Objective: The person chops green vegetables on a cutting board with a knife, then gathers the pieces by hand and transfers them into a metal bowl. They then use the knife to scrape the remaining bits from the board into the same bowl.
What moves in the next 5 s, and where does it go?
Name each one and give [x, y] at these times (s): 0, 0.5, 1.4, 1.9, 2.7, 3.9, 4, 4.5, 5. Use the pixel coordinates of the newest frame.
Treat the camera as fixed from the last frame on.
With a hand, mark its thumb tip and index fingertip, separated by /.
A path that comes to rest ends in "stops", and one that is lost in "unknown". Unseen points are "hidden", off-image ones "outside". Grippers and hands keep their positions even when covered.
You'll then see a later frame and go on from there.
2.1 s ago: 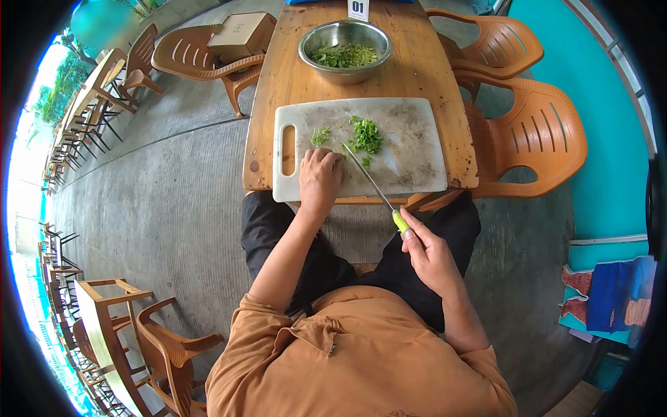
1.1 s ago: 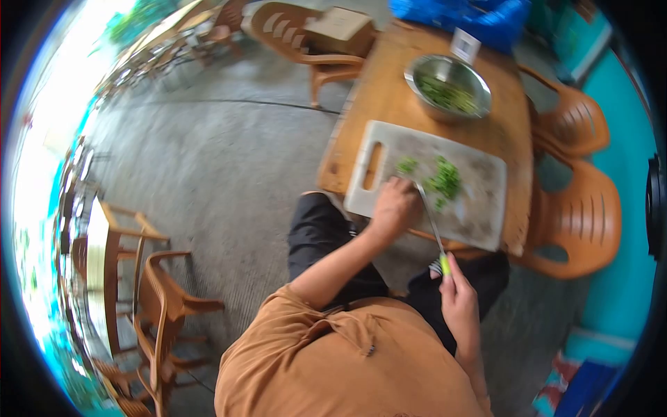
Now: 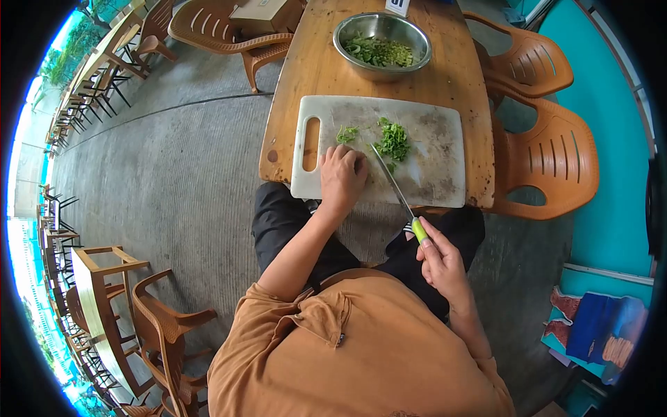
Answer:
knife with green handle: [404, 202] [398, 207] [395, 213] [405, 206] [397, 214] [395, 206] [399, 204] [415, 202] hidden
left hand: [363, 158]/[360, 155] [362, 158]/[358, 155] [357, 160]/[355, 156] [363, 160]/[362, 155] [359, 160]/[357, 159] [360, 159]/[358, 157] [361, 156]/[359, 153] [342, 136]/[341, 131] [337, 140]/[344, 130]
right hand: [424, 239]/[420, 216] [418, 241]/[413, 220] [408, 249]/[409, 224] [420, 242]/[418, 218] [411, 248]/[412, 225] [410, 240]/[409, 218] [414, 238]/[413, 215] [429, 240]/[427, 217] unknown

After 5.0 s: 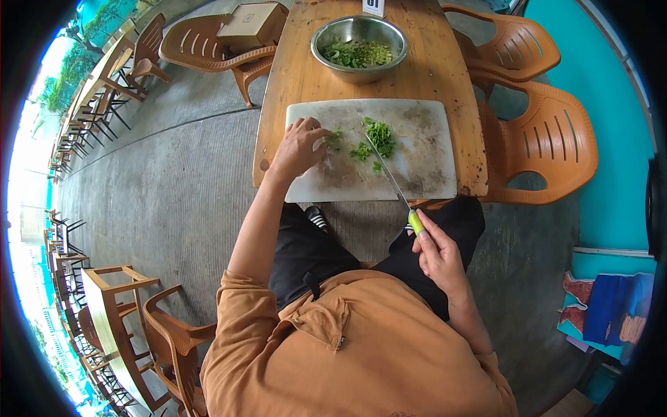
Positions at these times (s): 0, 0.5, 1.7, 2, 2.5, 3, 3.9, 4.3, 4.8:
small bunch of green sprigs: [332, 140] [331, 128] [335, 137] [347, 159] hidden hidden hidden hidden hidden
left hand: [322, 143]/[328, 133] [328, 136]/[324, 132] [331, 139]/[329, 133] [342, 166]/[341, 160] [345, 168]/[344, 162] [344, 165]/[345, 160] [344, 161]/[343, 156] [344, 166]/[344, 160] [341, 165]/[338, 158]

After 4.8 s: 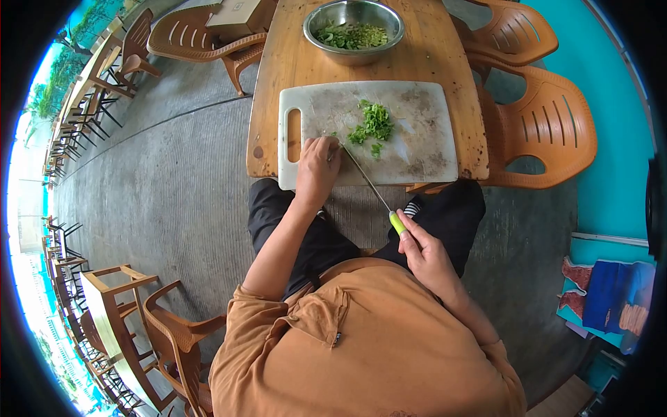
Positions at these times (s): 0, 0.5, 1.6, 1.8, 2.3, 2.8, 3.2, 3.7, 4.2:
knife with green handle: [382, 200] [375, 194] [380, 193] [379, 194] [387, 196] [377, 188] [391, 195] [379, 189] [385, 194]
right hand: [401, 233]/[398, 209] [392, 231]/[391, 204] [396, 227]/[396, 202] [396, 229]/[395, 204] [405, 228]/[403, 205] [393, 221]/[392, 197] [409, 227]/[407, 204] [397, 221]/[395, 197] [404, 226]/[401, 204]

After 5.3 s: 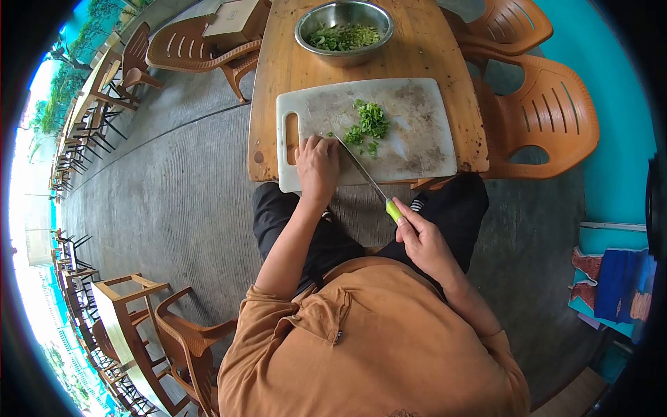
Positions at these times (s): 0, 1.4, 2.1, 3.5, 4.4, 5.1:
knife with green handle: [379, 191] [416, 177] [416, 175] [424, 122] stops
pile of chopped greens: [370, 122] [370, 122] [370, 122] [370, 122] [354, 141] [363, 131]
left hand: [335, 141]/[333, 140] [356, 114]/[346, 109] [356, 122]/[348, 114] [319, 134]/[316, 125] [341, 128]/[343, 122] [318, 119]/[320, 116]
right hand: [398, 220]/[394, 200] [442, 208]/[429, 190] [445, 199]/[424, 201] [428, 148]/[442, 143] [356, 125]/[349, 112] [353, 127]/[350, 117]

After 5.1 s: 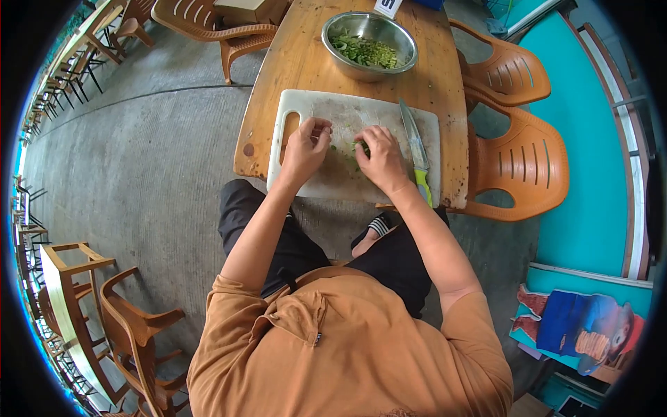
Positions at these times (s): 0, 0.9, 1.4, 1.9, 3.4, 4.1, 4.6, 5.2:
pile of chopped greens: [364, 150] [367, 143] [384, 131] [389, 49] [378, 67] [382, 65] stops
right hand: [356, 144]/[355, 133] [374, 164]/[366, 153] [387, 131]/[379, 127] [391, 47]/[385, 46] [372, 68]/[372, 60] [390, 50]/[384, 52] [387, 51]/[383, 49] [346, 121]/[345, 113]

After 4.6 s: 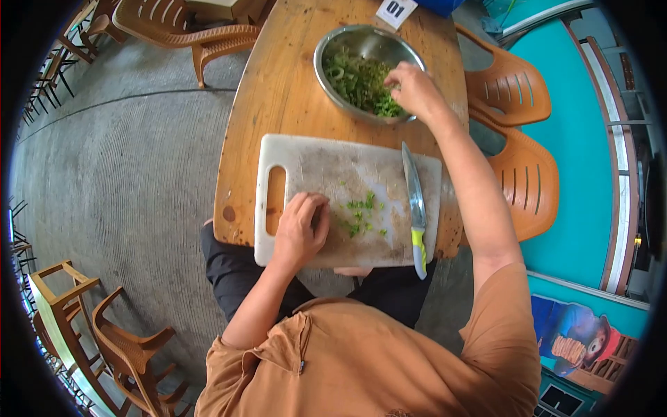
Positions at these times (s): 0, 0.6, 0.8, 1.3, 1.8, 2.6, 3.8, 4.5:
small chopped green bits: [361, 214] [361, 214] [358, 213] [352, 210] [349, 213] [365, 216] [385, 210] [386, 85]
left hand: [324, 207]/[324, 199] [310, 199]/[309, 196] [303, 196]/[303, 193] [313, 198]/[312, 194] [316, 201]/[314, 196] [319, 202]/[316, 196] stops
right hand: [394, 84]/[389, 79] [344, 190]/[342, 179] [328, 204]/[328, 188] [366, 204]/[363, 191] [356, 224]/[359, 215] [362, 235]/[361, 216] [390, 224]/[388, 217] [390, 84]/[387, 82]

